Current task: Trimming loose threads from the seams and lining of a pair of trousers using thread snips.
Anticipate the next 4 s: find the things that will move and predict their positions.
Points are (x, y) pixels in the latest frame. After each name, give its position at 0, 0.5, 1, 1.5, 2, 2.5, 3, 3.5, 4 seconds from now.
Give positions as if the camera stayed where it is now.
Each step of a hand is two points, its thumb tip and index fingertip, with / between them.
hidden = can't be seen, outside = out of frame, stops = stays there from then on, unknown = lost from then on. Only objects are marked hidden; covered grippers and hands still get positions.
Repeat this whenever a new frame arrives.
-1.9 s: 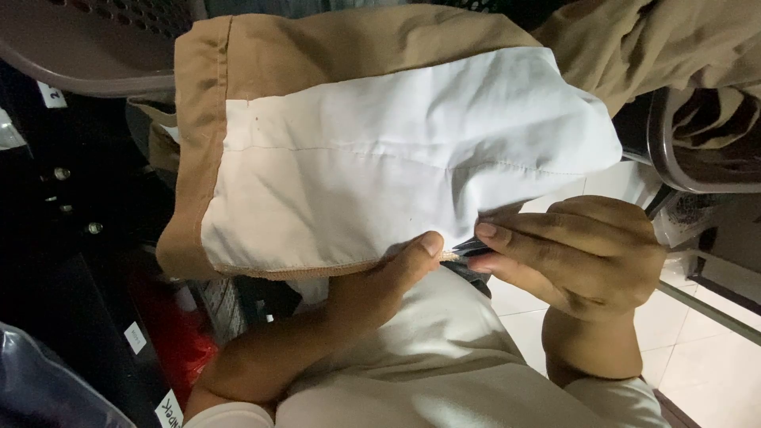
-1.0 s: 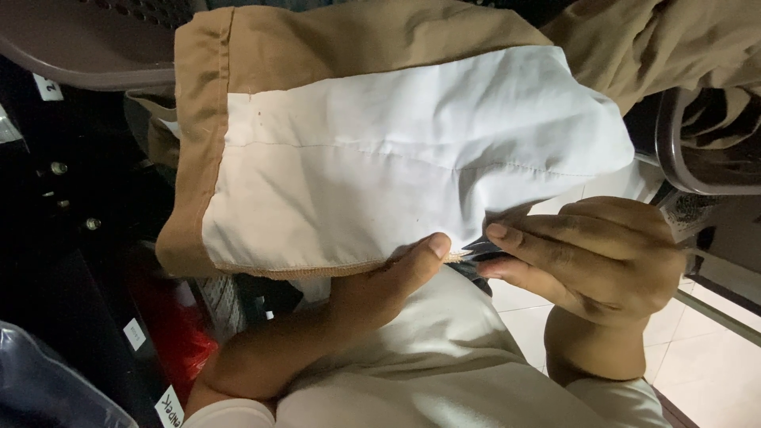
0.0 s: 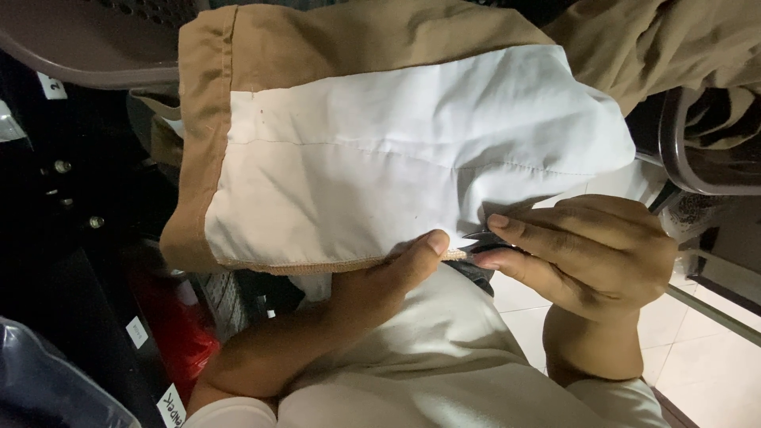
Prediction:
khaki trousers with white pocket lining: (405, 144) (405, 143) (401, 142) (400, 135) (400, 134) (399, 134) (398, 133) (401, 134) (402, 127)
black thread snips: (489, 243) (487, 242) (493, 240) (528, 235) (529, 258) (519, 257) (510, 254) (476, 234) (603, 263)
left hand: (439, 232)/(416, 250) (441, 232)/(422, 242) (442, 237)/(446, 242) (429, 226)/(396, 268) (431, 225)/(414, 227) (433, 228)/(430, 256) (431, 227)/(432, 256) (431, 228)/(435, 251) (411, 210)/(409, 262)
right hand: (473, 253)/(504, 223) (470, 253)/(501, 223) (465, 256)/(496, 218) (490, 268)/(525, 208) (464, 269)/(500, 229) (480, 246)/(483, 251) (490, 257)/(505, 228) (471, 236)/(490, 227) (513, 298)/(583, 254)

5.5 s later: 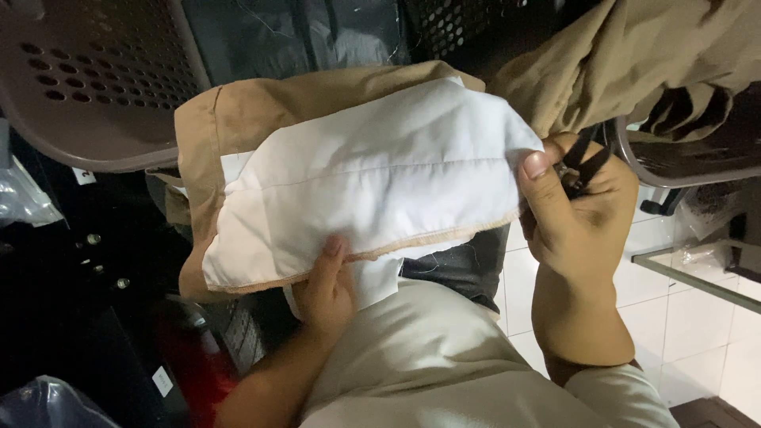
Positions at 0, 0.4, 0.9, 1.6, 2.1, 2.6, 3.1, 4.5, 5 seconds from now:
khaki trousers with white pocket lining: (371, 159) (372, 173) (377, 184) (373, 190) (367, 190) (369, 192) (365, 192) (378, 176) (375, 168)
black thread snips: (579, 169) (589, 190) (589, 207) (572, 195) (626, 236) (463, 318) (459, 305) (514, 228) (510, 211)
left hand: (343, 258)/(342, 247) (394, 244)/(456, 264) (416, 266)/(452, 277) (393, 269)/(459, 291) (394, 256)/(465, 271) (420, 261)/(426, 307) (411, 261)/(425, 300) (393, 237)/(433, 270) (377, 244)/(414, 239)
right hand: (531, 156)/(537, 179) (542, 184)/(545, 184) (544, 202)/(548, 197) (528, 193)/(531, 190) (665, 308)/(643, 174) (453, 308)/(458, 297) (449, 287)/(453, 277) (493, 192)/(480, 193) (489, 173)/(477, 185)

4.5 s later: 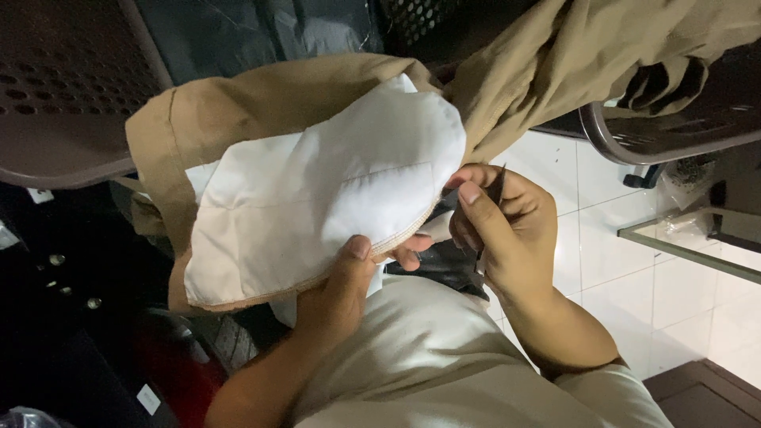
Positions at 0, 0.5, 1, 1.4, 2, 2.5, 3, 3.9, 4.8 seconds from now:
khaki trousers with white pocket lining: (345, 176) (342, 167) (340, 174) (346, 173) (343, 186) (325, 194) (321, 203) stops
black thread snips: (490, 221) (485, 204) (484, 213) (513, 227) (538, 270) (492, 270) (434, 271) (423, 264) (434, 266)
left hand: (365, 239)/(412, 270) (353, 246)/(392, 238) (351, 252)/(394, 240) (351, 261)/(382, 232) (410, 267)/(446, 297) (393, 268)/(457, 286) (400, 276)/(435, 281) (395, 269)/(402, 209) (398, 273)/(422, 254)
right hand: (466, 185)/(453, 186) (461, 165)/(450, 179) (458, 186)/(455, 200) (487, 204)/(487, 221) (518, 305)/(496, 257) (536, 294)/(522, 258) (429, 278)/(455, 264) (420, 273)/(427, 248) (434, 275)/(451, 258)

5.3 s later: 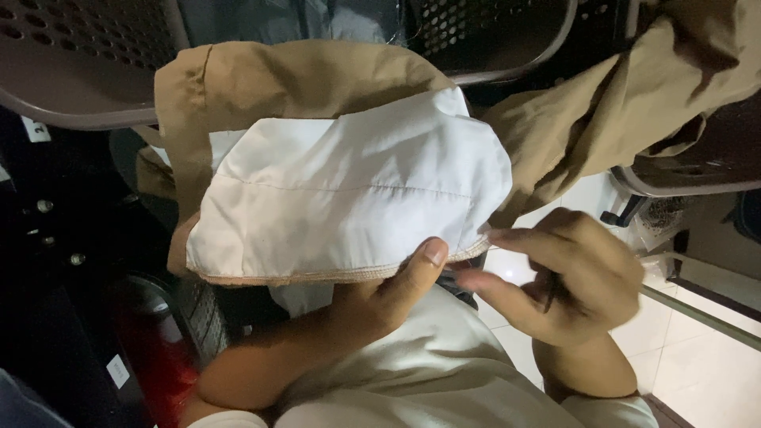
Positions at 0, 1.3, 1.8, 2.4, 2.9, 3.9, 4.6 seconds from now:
khaki trousers with white pocket lining: (367, 177) (366, 166) (370, 167) (355, 162) stops
black thread snips: (547, 288) (613, 270) (547, 277) (542, 237) (496, 265) (488, 254) (507, 261)
left hand: (440, 250)/(423, 192) (434, 234)/(458, 253) (428, 240)/(423, 202) (428, 232)/(415, 202) (446, 239)/(447, 266) (441, 235)/(452, 264) (440, 236)/(439, 248)
right hand: (458, 270)/(501, 236) (688, 275)/(635, 263) (489, 239)/(484, 218) (539, 247)/(508, 198) (475, 267)/(487, 253) (476, 258)/(485, 246) (508, 284)/(535, 241)

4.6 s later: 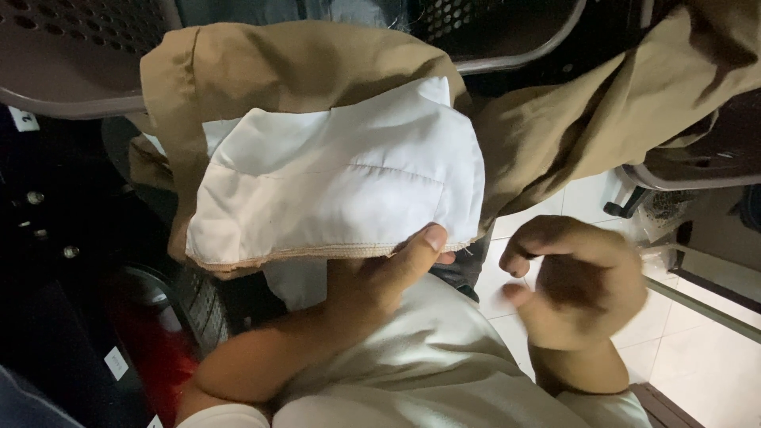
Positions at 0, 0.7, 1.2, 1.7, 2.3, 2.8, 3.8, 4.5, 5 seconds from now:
khaki trousers with white pocket lining: (354, 160) (356, 148) (356, 143) (355, 148) (352, 149) stops
black thread snips: (510, 263) (532, 272) (541, 239) (499, 234) (473, 227) (558, 236) (548, 243) (660, 282) (537, 267)
left hand: (440, 235)/(439, 247) (436, 217)/(447, 239) (441, 230)/(456, 199) (455, 215)/(453, 216) (454, 228)/(455, 208) (447, 211)/(428, 211) (431, 203)/(417, 169) (403, 207)/(389, 171) (431, 241)/(397, 174)
right hand: (510, 287)/(540, 241) (483, 263)/(515, 247) (550, 250)/(539, 201) (485, 248)/(512, 217) (472, 235)/(490, 223) (517, 283)/(559, 208) (529, 227)/(515, 232) (622, 264)/(628, 264) (491, 249)/(485, 245)

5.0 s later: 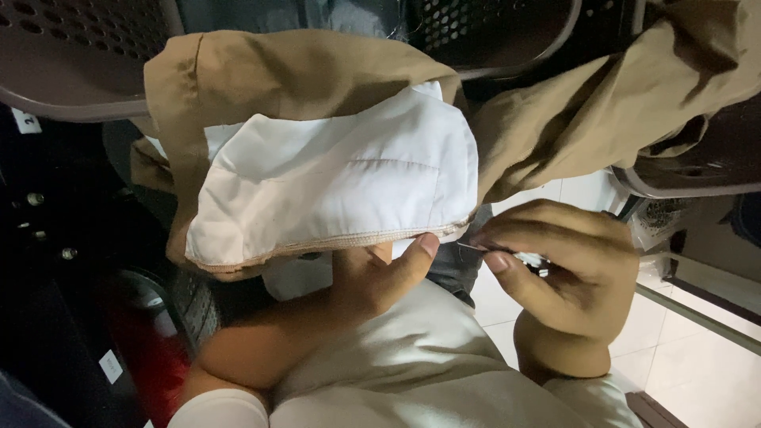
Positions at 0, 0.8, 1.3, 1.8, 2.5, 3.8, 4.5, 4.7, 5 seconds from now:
black thread snips: (535, 265) (489, 230) (490, 231) (489, 231) (489, 229) (487, 227) (485, 228) (482, 228) (475, 233)
left hand: (431, 242)/(397, 176) (423, 242)/(428, 199) (423, 225)/(402, 185) (421, 224)/(409, 193) (422, 221)/(408, 194) (421, 221)/(441, 243) (425, 224)/(413, 248) (423, 222)/(423, 242) (425, 229)/(427, 227)
right hand: (490, 248)/(484, 244) (474, 228)/(462, 220) (470, 231)/(461, 224) (468, 236)/(460, 228) (469, 236)/(463, 226) (466, 232)/(460, 223) (462, 235)/(457, 226) (460, 234)/(454, 224) (460, 229)/(455, 225)

